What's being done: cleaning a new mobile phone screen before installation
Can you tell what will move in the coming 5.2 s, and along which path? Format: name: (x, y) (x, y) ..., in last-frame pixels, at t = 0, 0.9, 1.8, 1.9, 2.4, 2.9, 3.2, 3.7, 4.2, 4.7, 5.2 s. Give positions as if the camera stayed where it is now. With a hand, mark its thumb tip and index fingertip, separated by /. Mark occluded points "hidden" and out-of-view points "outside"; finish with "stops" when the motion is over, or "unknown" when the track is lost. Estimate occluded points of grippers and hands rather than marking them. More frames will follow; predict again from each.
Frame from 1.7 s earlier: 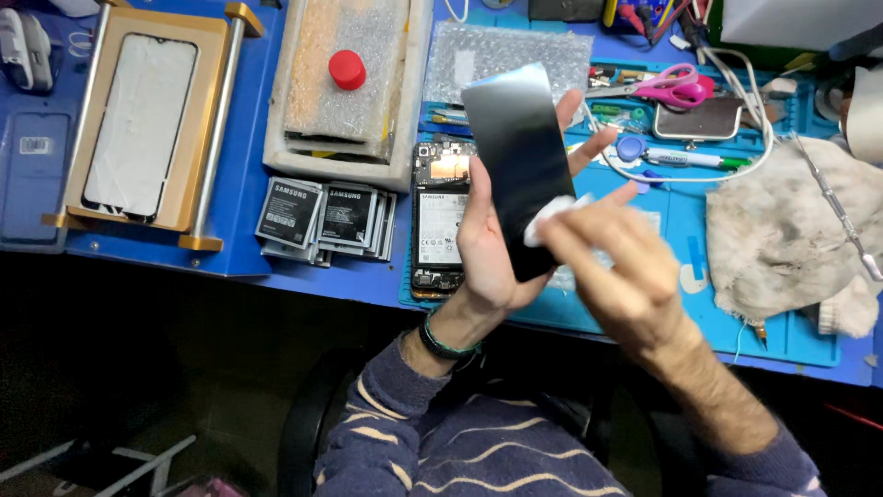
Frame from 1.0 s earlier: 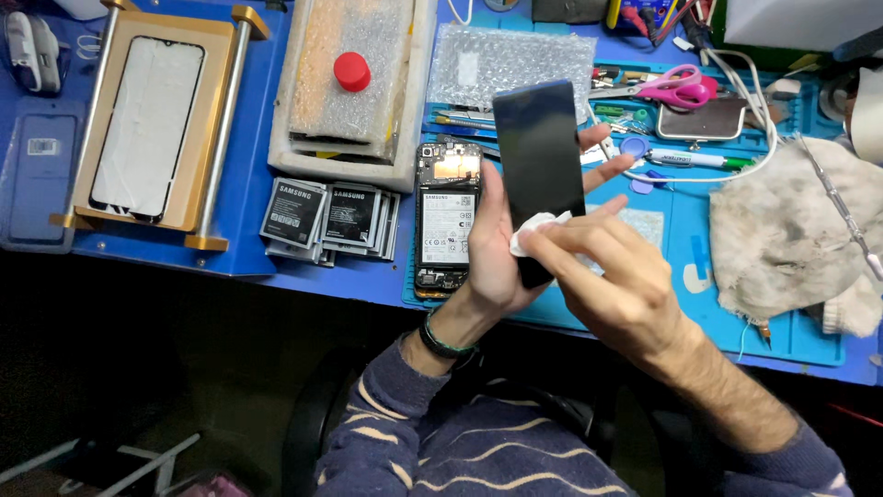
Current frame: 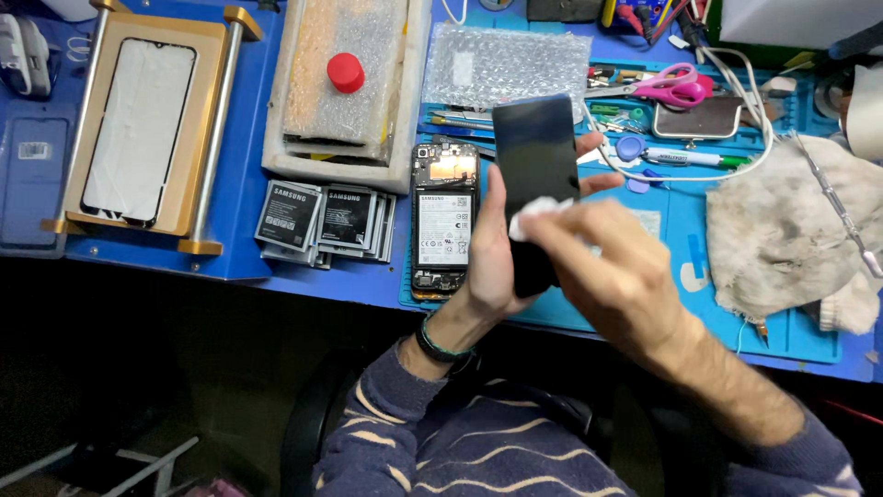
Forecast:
black phone screen panel: (541, 191) (557, 214) (556, 233) (559, 222) (551, 225) (536, 206) (543, 222) (532, 211) (510, 186) (515, 179) (509, 171)
small white cleaning wipe: (534, 215) (549, 134) (537, 147) (557, 121) (529, 158) (517, 207) (561, 128) (540, 166) (519, 223) (521, 243) (545, 231)
left hand: (499, 171)/(588, 148) (520, 188)/(565, 135) (520, 193)/(539, 127) (522, 190)/(536, 124) (516, 189)/(557, 139) (481, 166)/(559, 119) (491, 173)/(527, 109) (485, 171)/(518, 108) (463, 152)/(504, 84) (456, 149)/(503, 82) (446, 137)/(500, 81)
right hand: (552, 210)/(533, 199) (557, 152)/(543, 142) (547, 150)/(537, 142) (547, 145)/(545, 134) (548, 160)/(532, 152) (530, 236)/(509, 221) (560, 164)/(546, 154) (555, 171)/(537, 158) (541, 222)/(522, 208) (547, 254)/(524, 235) (569, 256)/(540, 238)

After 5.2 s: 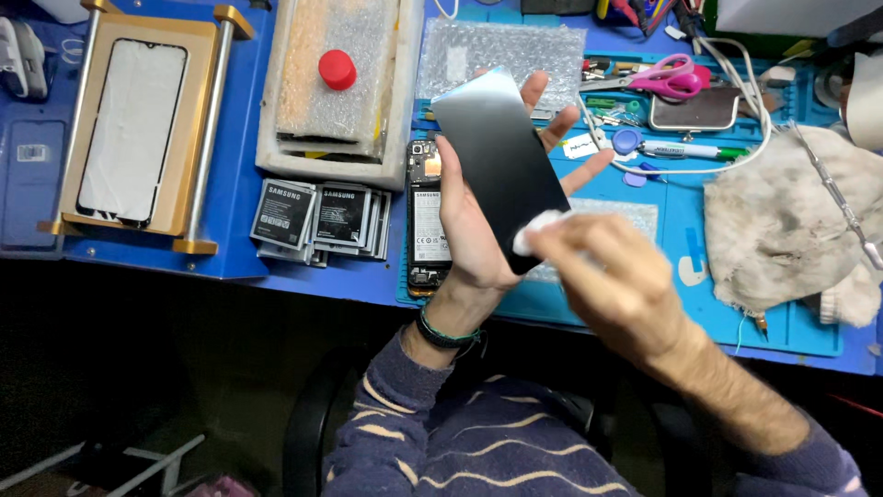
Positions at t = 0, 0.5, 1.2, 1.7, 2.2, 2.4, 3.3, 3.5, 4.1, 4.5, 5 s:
black phone screen panel: (502, 168) (495, 162) (512, 186) (494, 159) (540, 147) (558, 155) (515, 143) (513, 147) (507, 154) stops
small white cleaning wipe: (538, 229) (554, 220) (549, 166) (583, 257) (624, 236) (557, 183) (576, 265) (556, 241) (539, 266) (619, 307) (613, 287)
left hand: (439, 135)/(493, 78) (432, 135)/(462, 70) (447, 159)/(543, 92) (428, 124)/(500, 69) (503, 134)/(603, 99) (480, 120)/(581, 80) (462, 130)/(548, 81) (467, 138)/(550, 89) (434, 144)/(525, 89) (469, 149)/(503, 82) (461, 162)/(489, 99)
right hand: (562, 253)/(533, 236) (569, 253)/(541, 238) (568, 175)/(539, 168) (598, 257)/(581, 247) (589, 197)/(571, 193) (563, 286)/(536, 269) (595, 249)/(566, 249) (558, 263)/(534, 253) (574, 282)/(561, 282) (601, 262)/(596, 266) (560, 262)/(566, 260)

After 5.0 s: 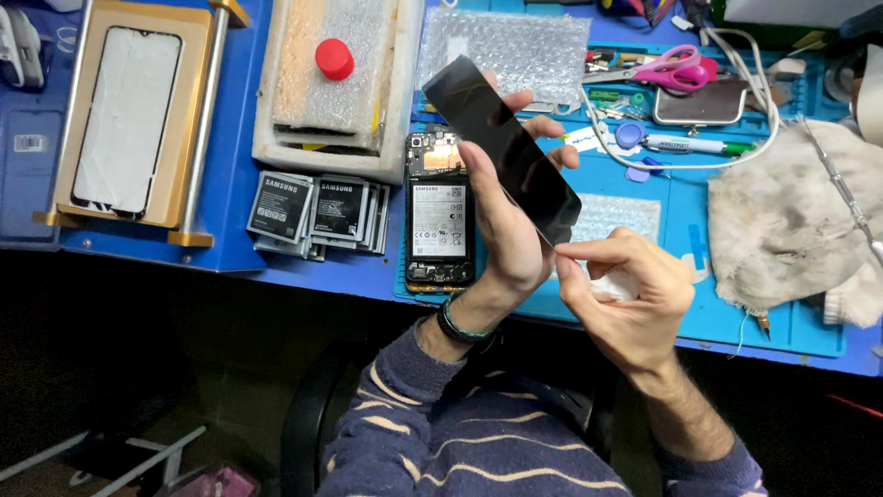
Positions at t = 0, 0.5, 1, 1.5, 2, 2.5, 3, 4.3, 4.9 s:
small white cleaning wipe: (613, 284) (607, 283) (608, 275) (612, 286) (607, 278) (604, 273) stops
left hand: (459, 155)/(489, 91) (461, 151)/(510, 90) (446, 150)/(478, 77) (458, 155)/(521, 109) (452, 151)/(510, 101) (451, 151)/(495, 91) (451, 149)/(494, 94) (448, 150)/(497, 96) (442, 150)/(473, 86)
right hand: (559, 258)/(566, 257) (560, 257)/(566, 256) (573, 252)/(576, 253) (553, 251)/(559, 252) (556, 251)/(563, 252) (557, 248)/(561, 250) (557, 247)/(560, 247) (555, 239)/(560, 240) (557, 239)/(563, 242)

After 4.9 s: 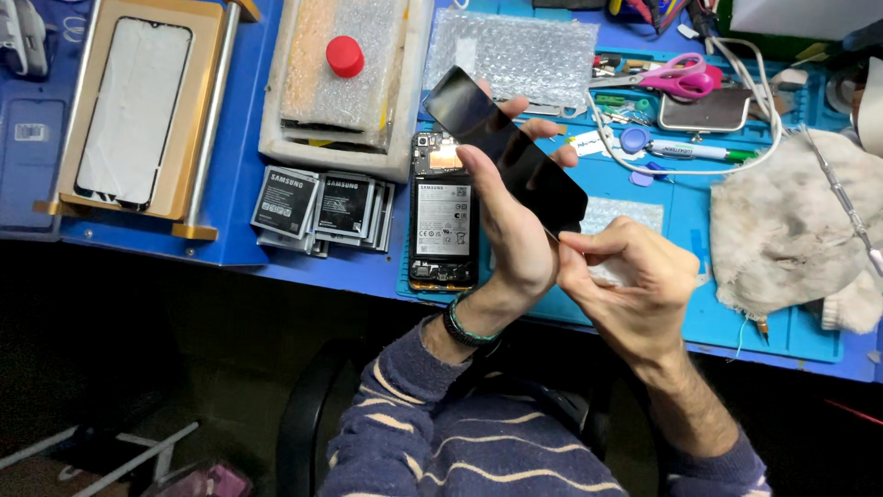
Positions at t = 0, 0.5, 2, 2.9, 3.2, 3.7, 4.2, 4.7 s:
small white cleaning wipe: (608, 275) (603, 273) (609, 283) (610, 277) (604, 272) (608, 268) (603, 270) (600, 258)
left hand: (453, 153)/(484, 90) (458, 154)/(478, 92) (441, 168)/(478, 94) (453, 179)/(486, 96) (462, 185)/(495, 95) (472, 183)/(496, 96) (461, 176)/(487, 90) (467, 181)/(495, 90)
right hand: (563, 243)/(569, 246) (562, 243)/(572, 247) (558, 238)/(560, 239) (550, 237)/(551, 239) (546, 235)/(548, 232) stops

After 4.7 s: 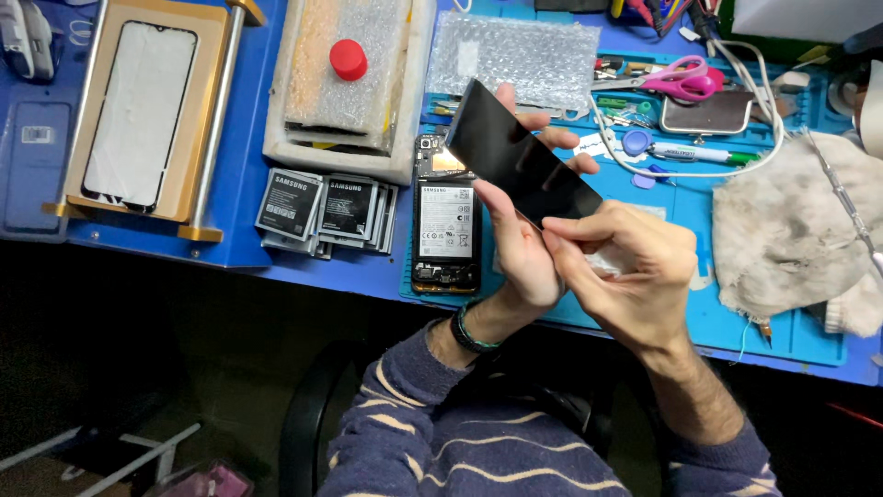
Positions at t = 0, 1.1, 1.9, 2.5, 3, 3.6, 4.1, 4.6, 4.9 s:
small white cleaning wipe: (604, 262) (607, 277) (611, 279) (612, 275) (605, 267) (611, 277) (604, 276) stops
left hand: (473, 185)/(501, 96) (473, 182)/(503, 100) (488, 166)/(503, 107) (492, 170)/(512, 106) (493, 171)/(511, 106) (495, 171)/(518, 108) (488, 176)/(505, 106) (466, 182)/(493, 101) (471, 186)/(505, 103)

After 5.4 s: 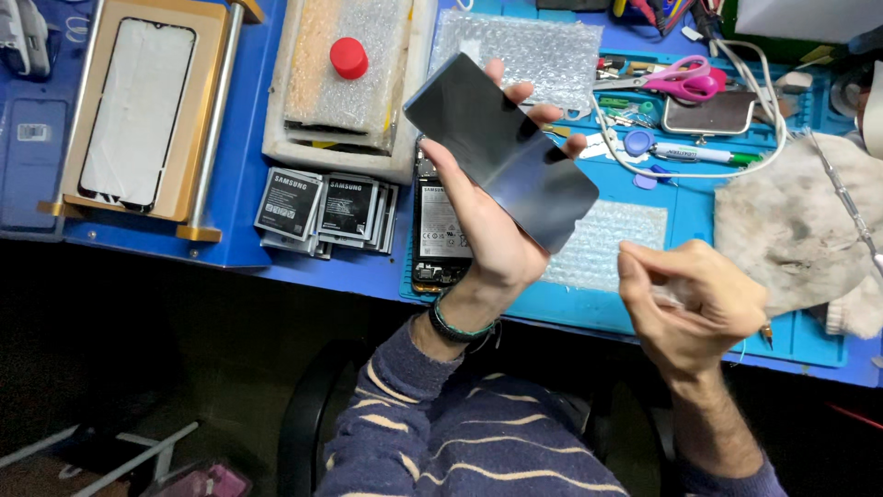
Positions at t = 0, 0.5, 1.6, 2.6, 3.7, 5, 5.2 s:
black phone screen panel: (501, 152) (523, 156) (500, 160) (518, 164) (506, 162) (519, 175) (522, 175)
small white cleaning wipe: (666, 295) (611, 281) (617, 283) (605, 272) (628, 290) (609, 276) (610, 277)
left hand: (429, 149)/(504, 70) (468, 184)/(523, 87) (438, 183)/(479, 89) (443, 196)/(473, 98) (449, 186)/(504, 90) (473, 210)/(507, 165) (461, 204)/(533, 138)
right hand: (613, 249)/(619, 258) (542, 231)/(552, 237) (561, 240)/(566, 242) (559, 236)/(566, 237) (550, 249)/(564, 251) (563, 250)/(573, 257) (563, 249)/(573, 259)

